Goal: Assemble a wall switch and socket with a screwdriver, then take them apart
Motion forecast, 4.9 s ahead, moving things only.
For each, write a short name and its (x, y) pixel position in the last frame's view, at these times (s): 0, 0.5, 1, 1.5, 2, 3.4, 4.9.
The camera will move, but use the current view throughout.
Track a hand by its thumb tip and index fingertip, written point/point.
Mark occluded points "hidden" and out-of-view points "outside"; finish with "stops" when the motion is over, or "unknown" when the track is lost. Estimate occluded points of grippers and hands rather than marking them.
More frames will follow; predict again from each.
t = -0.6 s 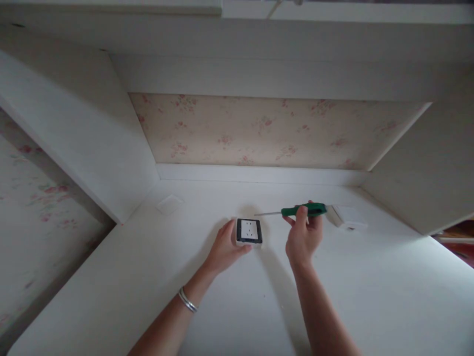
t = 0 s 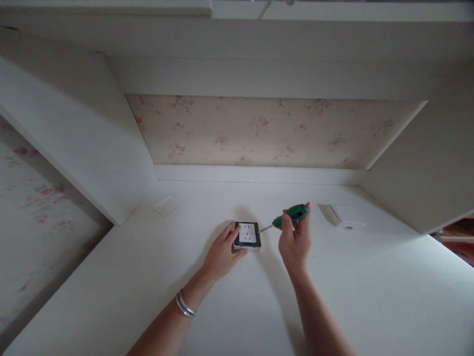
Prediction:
green-handled screwdriver: (283, 220) (279, 220) (276, 217) (265, 207) (269, 211) stops
right hand: (285, 217)/(308, 204) (278, 223)/(302, 206) (275, 220)/(294, 202) (266, 200)/(267, 184) (267, 198)/(271, 187) (259, 200)/(264, 196) (262, 197)/(272, 198)

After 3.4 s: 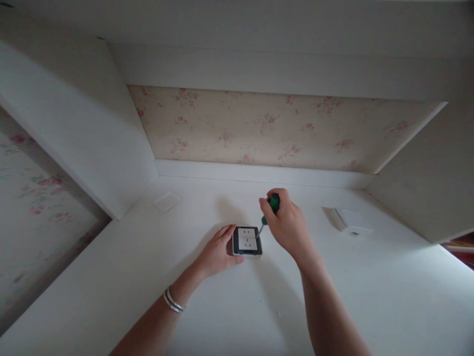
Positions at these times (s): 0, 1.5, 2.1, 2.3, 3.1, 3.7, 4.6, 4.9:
right hand: (262, 200)/(267, 196) (265, 197)/(276, 199) (270, 201)/(270, 191) (266, 197)/(275, 201) (274, 201)/(273, 194) (273, 200)/(276, 197) (276, 199)/(278, 194) (267, 198)/(278, 199)

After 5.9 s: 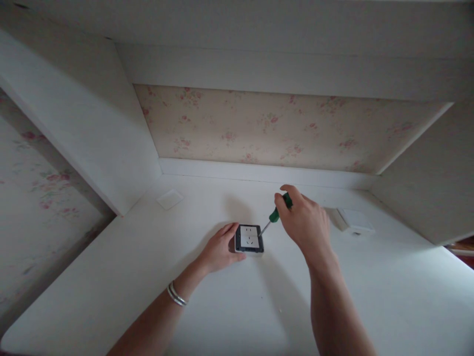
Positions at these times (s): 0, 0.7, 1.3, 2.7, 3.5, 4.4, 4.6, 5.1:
right hand: (280, 196)/(281, 191) (274, 199)/(276, 191) (273, 204)/(270, 193) (279, 198)/(282, 186) (272, 199)/(270, 186) (275, 198)/(277, 191) (272, 203)/(272, 192) (278, 196)/(278, 188)

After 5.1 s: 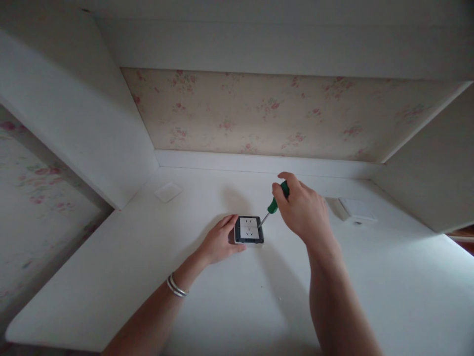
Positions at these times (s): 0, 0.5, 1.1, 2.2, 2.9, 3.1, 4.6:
right hand: (278, 186)/(279, 178) (274, 181)/(282, 188) (272, 184)/(278, 184) (269, 185)/(278, 180) (278, 196)/(277, 178) (264, 192)/(272, 181) (275, 185)/(273, 182)

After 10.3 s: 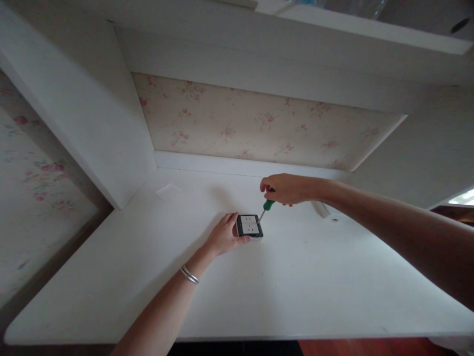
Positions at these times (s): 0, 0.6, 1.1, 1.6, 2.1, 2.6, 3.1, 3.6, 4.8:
right hand: (267, 197)/(263, 194) (264, 195)/(263, 196) (266, 202)/(262, 196) (264, 194)/(262, 194) (264, 202)/(259, 191) (266, 192)/(264, 192) (268, 202)/(260, 194) (269, 202)/(268, 201) (271, 207)/(263, 196)

